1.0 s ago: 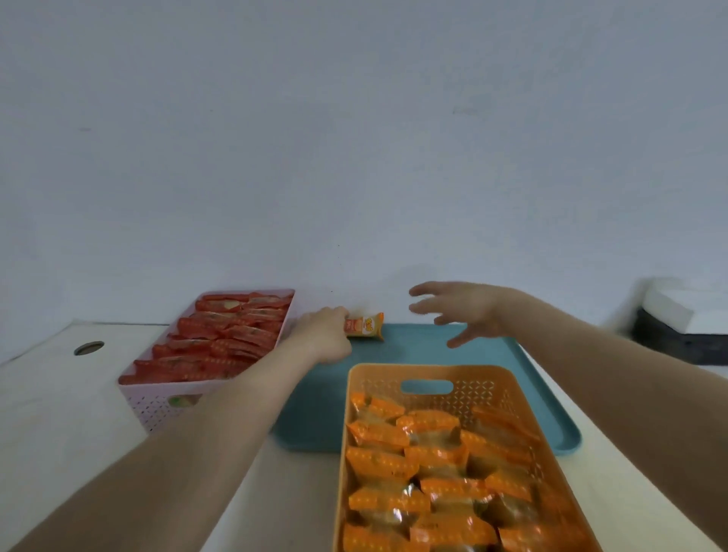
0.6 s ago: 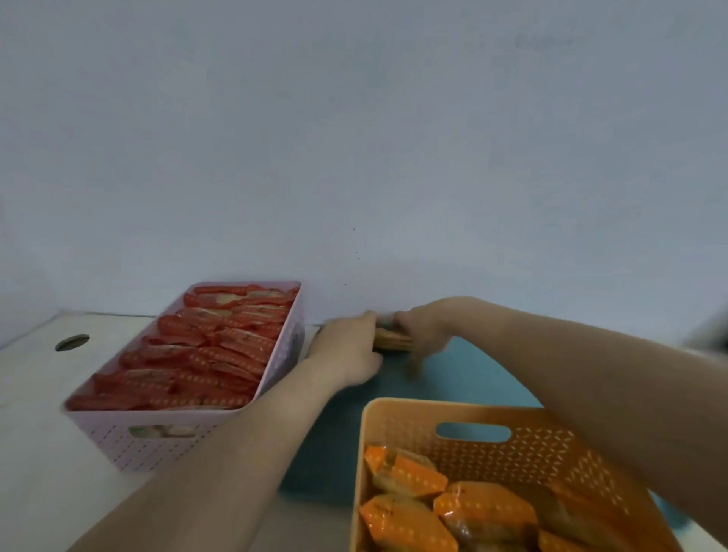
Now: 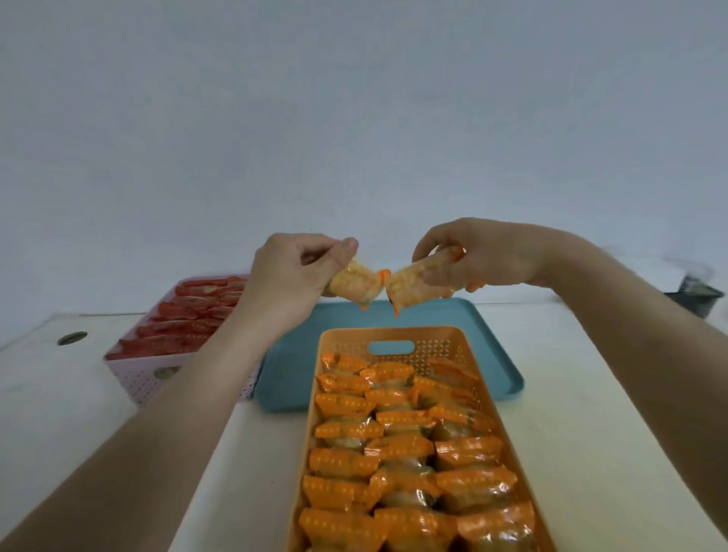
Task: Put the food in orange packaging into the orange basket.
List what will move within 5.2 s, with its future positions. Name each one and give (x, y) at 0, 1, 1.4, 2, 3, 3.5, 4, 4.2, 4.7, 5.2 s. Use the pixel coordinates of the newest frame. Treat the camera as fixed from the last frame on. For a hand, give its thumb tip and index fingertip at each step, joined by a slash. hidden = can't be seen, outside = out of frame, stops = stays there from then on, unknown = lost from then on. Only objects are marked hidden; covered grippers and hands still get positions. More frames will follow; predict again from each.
orange plastic basket: (409, 461) (409, 461) (409, 461) (409, 461) (430, 370) (442, 333) (457, 327) stops
pink basket of red packets: (182, 336) (182, 336) (182, 336) (182, 336) (182, 336) (182, 336) (182, 336) (182, 336) (200, 337) (271, 304)
orange snack packet: (423, 281) (433, 359) hidden hidden hidden hidden hidden hidden hidden hidden
orange snack packet: (354, 282) (396, 363) hidden hidden hidden hidden hidden hidden hidden hidden
left hand: (355, 240)/(360, 255) (410, 369)/(406, 342) (395, 364)/(394, 323) (314, 410)/(318, 366) (356, 366)/(381, 341) (400, 317)/(421, 302) (414, 306)/(397, 294) (319, 309)/(323, 288) (141, 350)/(154, 351) (214, 324)/(224, 321)
right hand: (421, 278)/(417, 268) (417, 374)/(410, 359) (415, 351)/(425, 341) (482, 380)/(480, 345) (529, 365)/(486, 354) (509, 322)/(480, 315) (510, 294)/(503, 273) (383, 291)/(369, 278) (237, 339)/(231, 356) (331, 308)/(308, 321)

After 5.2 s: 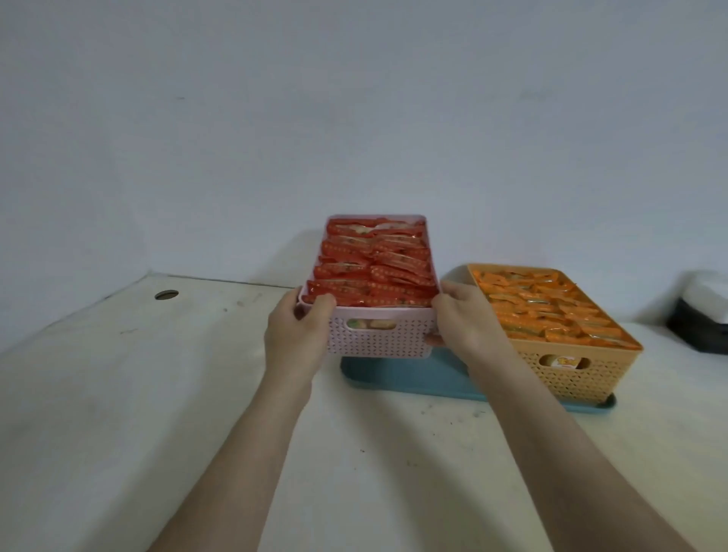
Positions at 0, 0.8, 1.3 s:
pink basket of red packets: (373, 285) (415, 319) (416, 320)
left hand: (327, 295)/(334, 294) (388, 334)/(363, 303) (380, 324)/(339, 287)
right hand: (436, 295)/(410, 305) (624, 336)/(628, 334) (624, 326)/(629, 320)

